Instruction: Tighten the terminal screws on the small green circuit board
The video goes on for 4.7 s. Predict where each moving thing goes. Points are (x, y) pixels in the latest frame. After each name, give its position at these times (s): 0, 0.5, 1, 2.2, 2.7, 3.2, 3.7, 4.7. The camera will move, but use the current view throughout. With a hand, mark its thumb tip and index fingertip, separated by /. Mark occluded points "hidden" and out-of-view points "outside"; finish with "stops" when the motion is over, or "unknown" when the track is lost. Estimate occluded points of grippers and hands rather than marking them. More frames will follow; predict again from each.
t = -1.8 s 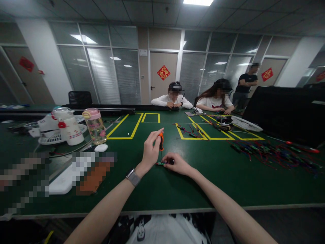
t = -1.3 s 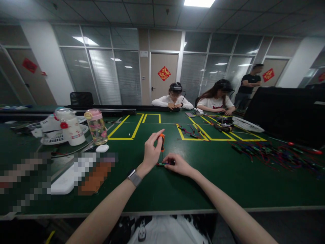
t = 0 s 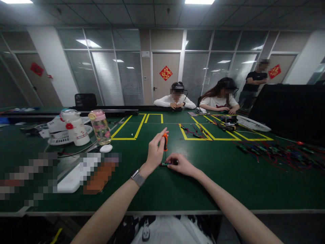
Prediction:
left hand: (164, 137)/(168, 129) (170, 140)/(173, 133) (168, 138)/(169, 134) (163, 135)/(167, 129) (162, 135)/(165, 128) (161, 133)/(162, 127) (161, 133)/(164, 127) (166, 137)/(171, 134)

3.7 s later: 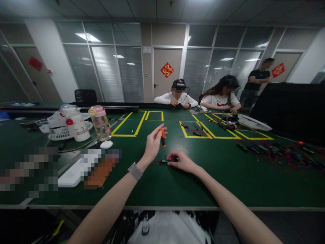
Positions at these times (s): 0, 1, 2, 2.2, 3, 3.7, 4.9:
left hand: (162, 130)/(165, 125) (167, 134)/(172, 131) (169, 139)/(170, 133) (166, 136)/(172, 129) (167, 135)/(169, 130) (165, 134)/(171, 127) (167, 134)/(168, 129)

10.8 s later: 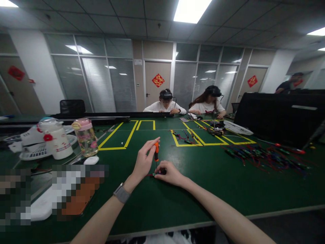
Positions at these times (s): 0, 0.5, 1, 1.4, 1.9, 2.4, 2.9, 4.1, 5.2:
left hand: (156, 145)/(160, 137) (157, 145)/(160, 138) (158, 146)/(159, 141) (159, 148)/(160, 139) (157, 146)/(159, 137) (155, 144)/(160, 136) (157, 144)/(161, 137) (161, 147)/(162, 141) (162, 149)/(163, 143)

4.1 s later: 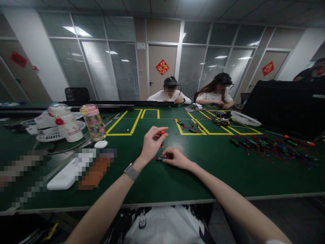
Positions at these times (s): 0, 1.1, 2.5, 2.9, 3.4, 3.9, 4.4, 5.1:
orange and black screwdriver: (162, 141) (162, 141) (163, 138) (161, 140) (159, 142) (156, 135) (159, 138) (162, 140)
left hand: (167, 134)/(168, 128) (168, 136)/(169, 130) (164, 134)/(166, 125) (164, 133)/(165, 129) (163, 131)/(160, 134) (159, 128)/(159, 122) (162, 131)/(163, 125) (164, 132)/(168, 129)

